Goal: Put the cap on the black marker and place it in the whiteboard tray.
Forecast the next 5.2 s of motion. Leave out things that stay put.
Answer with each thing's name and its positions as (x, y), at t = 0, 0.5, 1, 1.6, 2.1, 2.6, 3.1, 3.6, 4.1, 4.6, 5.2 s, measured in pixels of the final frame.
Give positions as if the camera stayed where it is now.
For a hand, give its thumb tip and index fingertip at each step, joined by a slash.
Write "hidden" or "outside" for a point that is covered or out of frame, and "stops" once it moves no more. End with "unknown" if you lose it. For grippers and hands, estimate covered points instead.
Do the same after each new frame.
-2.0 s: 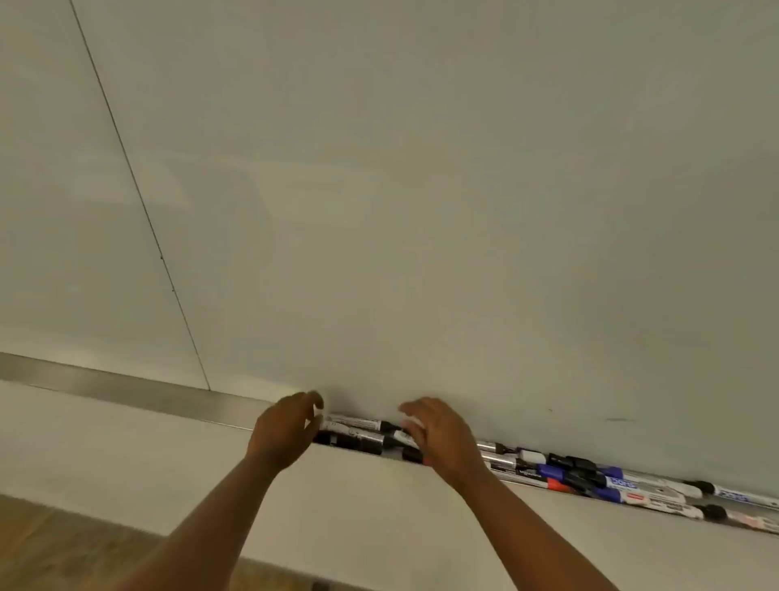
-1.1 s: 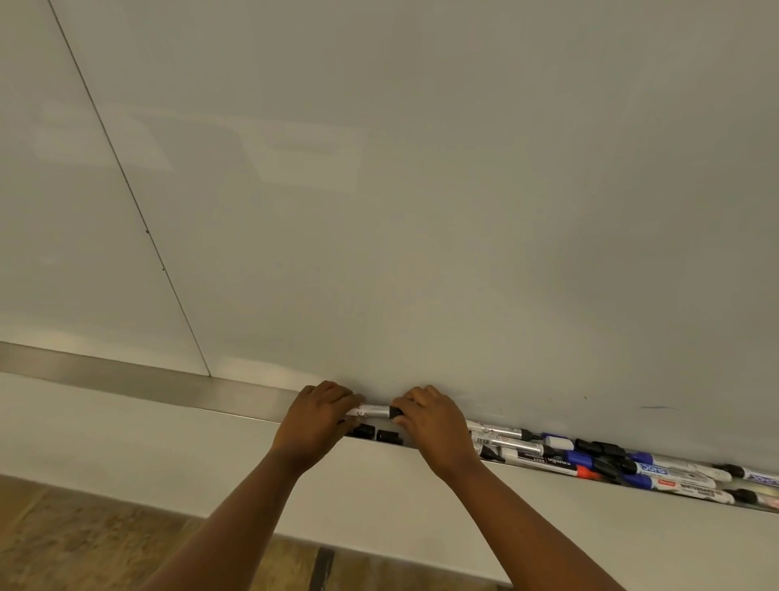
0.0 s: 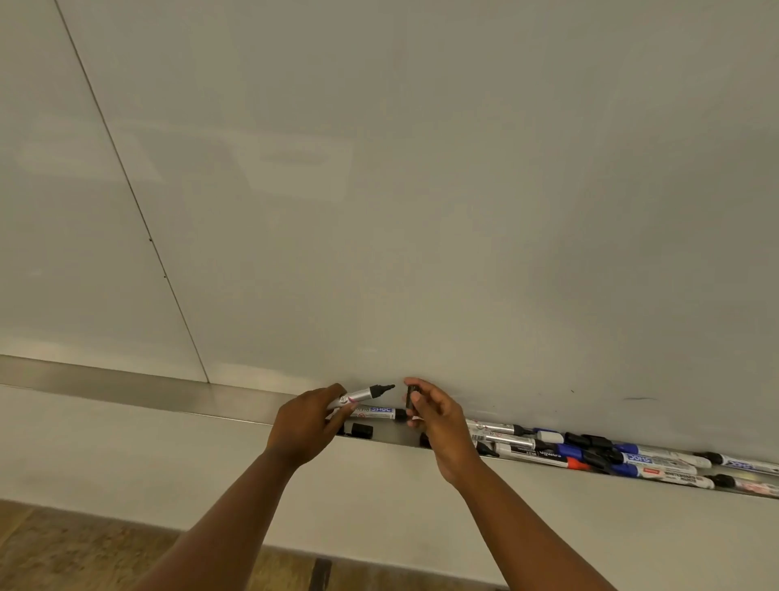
black marker with red-print label: (355, 397) (367, 404) (367, 407) (386, 398) (413, 399) (371, 407) (345, 417) (358, 418) stops
black marker cap: (413, 398) (401, 398) (397, 404) (433, 400) (458, 406) (414, 409) (386, 430) (389, 428) stops
black marker with blue-print label: (374, 413) (374, 413) (374, 413) (374, 413) (380, 410) (312, 396) (322, 398) (331, 396) (345, 396) (368, 397) (375, 403)
black marker cap: (362, 430) (362, 430) (362, 430) (362, 430) (362, 430) (362, 430) (362, 430) (361, 431) (391, 406) (395, 395) (397, 408)
left hand: (350, 402)/(341, 402) (367, 406)/(353, 407) (364, 406)/(353, 404) (342, 398)/(347, 389) (349, 438)/(353, 424) (294, 410)/(295, 402) (297, 414)/(303, 405) (311, 408)/(313, 401) (326, 403)/(328, 397) (351, 399)/(368, 385) (354, 401)/(370, 394)
right hand: (413, 396)/(404, 382) (407, 400)/(407, 385) (409, 401)/(399, 405) (441, 401)/(434, 399) (464, 407)/(458, 401) (417, 413)/(415, 401) (371, 425)/(367, 415) (366, 425)/(369, 416) (394, 415)/(393, 401) (403, 396)/(397, 387) (406, 406)/(399, 412)

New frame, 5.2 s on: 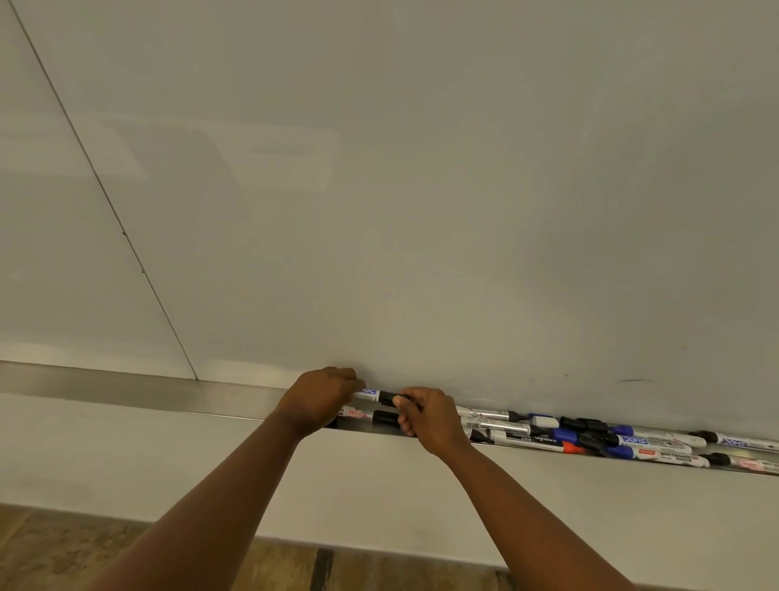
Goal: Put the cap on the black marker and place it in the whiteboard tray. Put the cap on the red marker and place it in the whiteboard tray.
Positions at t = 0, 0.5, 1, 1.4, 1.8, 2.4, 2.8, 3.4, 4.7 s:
black marker with red-print label: (354, 413) (354, 413) (354, 413) (354, 413) (354, 413) (354, 413) (348, 403) hidden (358, 432)
black marker with blue-print label: (366, 395) (363, 391) (354, 390) (356, 386) (361, 384) (347, 382) (352, 381) (367, 422) (367, 422)
black marker cap: (391, 398) (388, 392) (386, 396) (390, 393) (394, 394) (384, 401) (378, 400) (384, 413) (384, 413)
black marker with white barrel: hidden hidden hidden hidden hidden hidden hidden (427, 417) (459, 386)
black marker cap: (331, 423) (331, 423) (331, 423) (331, 423) (331, 423) (331, 423) (331, 417) (373, 392) (392, 390)
left hand: (346, 394)/(362, 386) (349, 388)/(362, 386) (350, 390)/(350, 387) (345, 390)/(356, 383) (352, 390)/(360, 386) (331, 412)/(305, 415) (351, 409)/(317, 411) (382, 401)/(371, 381) (391, 374)/(391, 388)
right hand: (399, 397)/(392, 402) (396, 383)/(399, 400) (381, 397)/(382, 391) (385, 392)/(383, 387) (390, 393)/(388, 394) (384, 400)/(385, 400) (388, 394)/(386, 400) (433, 414)/(440, 412) (458, 384)/(461, 377)

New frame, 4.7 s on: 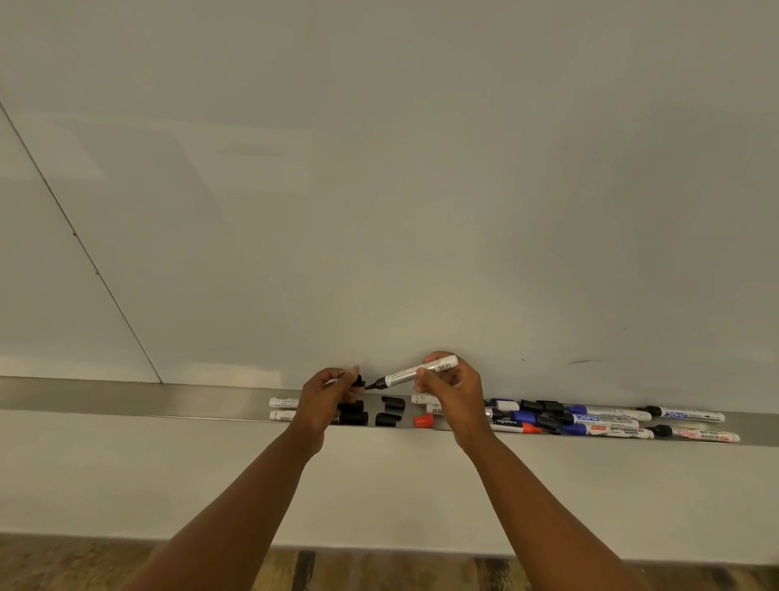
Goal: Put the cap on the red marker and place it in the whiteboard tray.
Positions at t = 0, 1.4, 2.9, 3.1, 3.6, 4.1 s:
black marker with white barrel: (416, 372) (408, 382) (343, 390) (350, 393) (342, 393) (342, 393)
black marker cap: (357, 381) (358, 376) hidden hidden (303, 393) (303, 393)
black marker with blue-print label: (452, 402) (452, 402) (452, 402) (422, 400) (435, 400) (447, 395)
left hand: (356, 366)/(356, 379) (347, 356)/(364, 375) (300, 413)/(312, 404) (314, 408)/(323, 400) (391, 416)/(385, 411) (411, 398)/(387, 400)
right hand: (421, 372)/(422, 365) (404, 386)/(403, 377) (373, 391)/(367, 396) (420, 387)/(417, 393) (454, 448)/(453, 433) (433, 402)/(439, 392)

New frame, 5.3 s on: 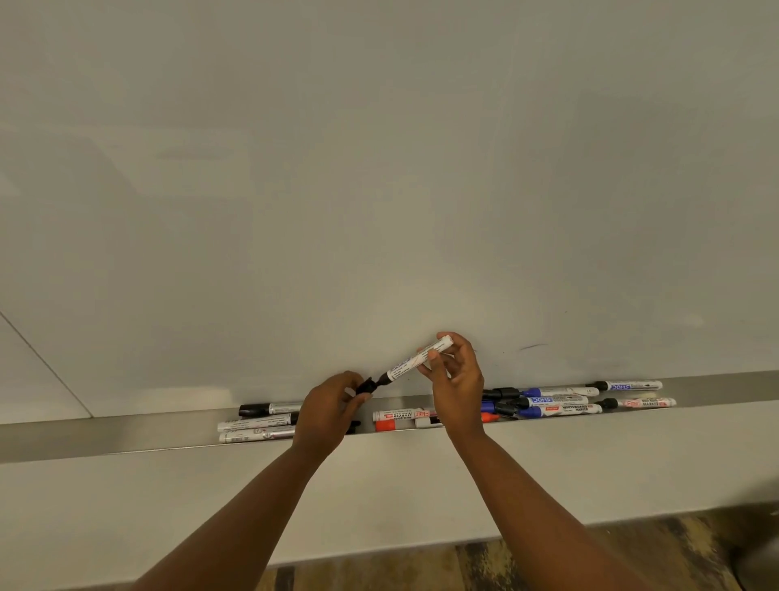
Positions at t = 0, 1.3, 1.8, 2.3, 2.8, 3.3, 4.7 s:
black marker with blue-print label: (416, 359) (396, 407) (410, 390) (398, 400) (414, 413) stops
black marker cap: (365, 388) (369, 401) (369, 389) (359, 402) (365, 412) stops
black marker with red-print label: (404, 414) (404, 414) (404, 414) (404, 414) (393, 414) (423, 367) (412, 393)
black marker cap: (353, 426) (353, 426) (353, 426) (348, 424) (348, 419) (364, 397) (367, 406)
left hand: (367, 388)/(361, 383) (366, 384)/(365, 408) (361, 381)/(366, 375) (351, 418)/(349, 406) (356, 410)/(350, 402) (365, 402)/(362, 399) (372, 409)/(370, 412)
right hand: (431, 353)/(436, 337) (403, 399)/(411, 420) (414, 390)/(411, 384) (409, 407)/(411, 401) (407, 440)/(398, 423) (418, 359)/(420, 347) (417, 386)/(423, 391)

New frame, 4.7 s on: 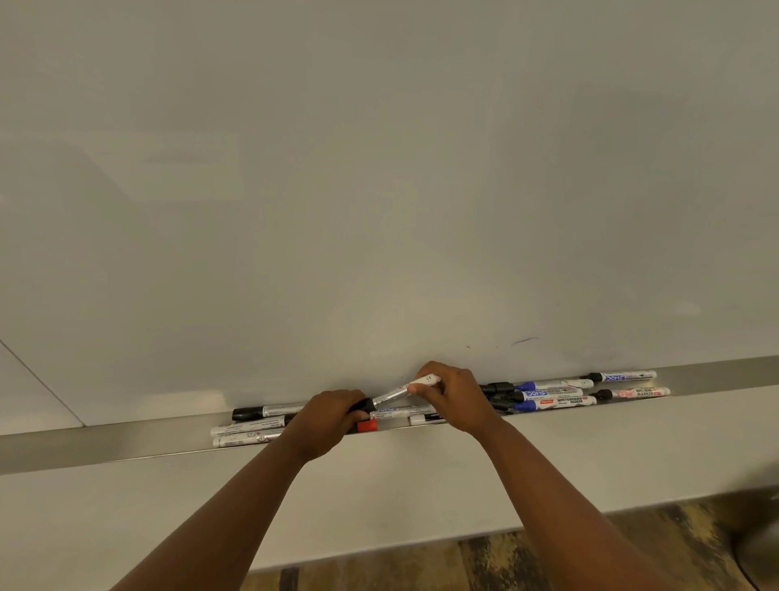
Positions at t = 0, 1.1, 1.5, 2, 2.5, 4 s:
red marker with white barrel: (431, 418) (431, 418) (431, 418) (444, 420) (438, 379) (437, 386)
red marker cap: (366, 425) (366, 425) (375, 422) (379, 427) (386, 415) (394, 400)
left hand: (366, 409)/(364, 411) (366, 408)/(360, 402) (381, 418)/(368, 414) (383, 425)/(378, 411) (386, 417)/(384, 413) (388, 402)/(390, 400)
right hand: (410, 384)/(416, 389) (418, 392)/(419, 385) (444, 387)/(440, 389) (458, 414)/(452, 404) (446, 395)/(442, 383) (422, 390)/(426, 380)

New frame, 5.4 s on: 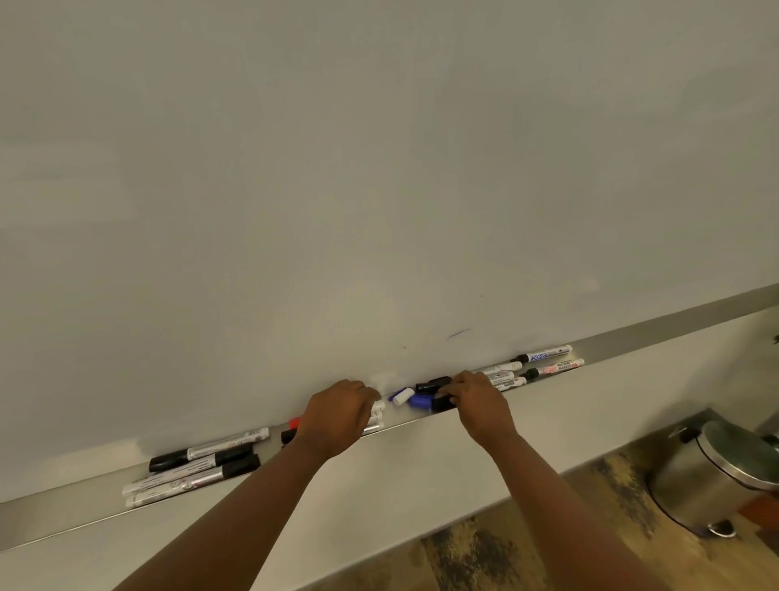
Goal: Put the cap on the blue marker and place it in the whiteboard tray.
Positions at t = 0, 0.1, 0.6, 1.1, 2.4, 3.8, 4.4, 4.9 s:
black marker with blue-print label: (371, 426) (368, 427) (350, 433) stops
black marker cap: (288, 437) (293, 438) (317, 442) stops
black marker with red-print label: (376, 416) (372, 416) (351, 420) stops
black marker cap: hidden (296, 435) (312, 430) stops
red marker with white barrel: (372, 406) (369, 406) (352, 410) stops
black marker with blue-print label: (500, 379) (500, 379) (500, 379) (474, 384) (440, 384) (443, 384) (455, 398) (426, 406)
black marker cap: (443, 403) (443, 403) (430, 390) (429, 385) (411, 390) (411, 384) (416, 403) (394, 414)
left hand: (370, 394)/(382, 392) (382, 388)/(392, 389) (418, 379)/(420, 398) (408, 378)/(410, 390) (403, 378)/(409, 395) (403, 371)/(409, 392) (410, 383)/(408, 385) (408, 385)/(402, 389)
right hand: (453, 391)/(439, 385) (451, 391)/(437, 385) (431, 388)/(424, 381) (478, 413)/(472, 400) (436, 386)/(426, 382) (429, 385)/(434, 399) (448, 400)/(434, 394) (418, 403)/(412, 399)

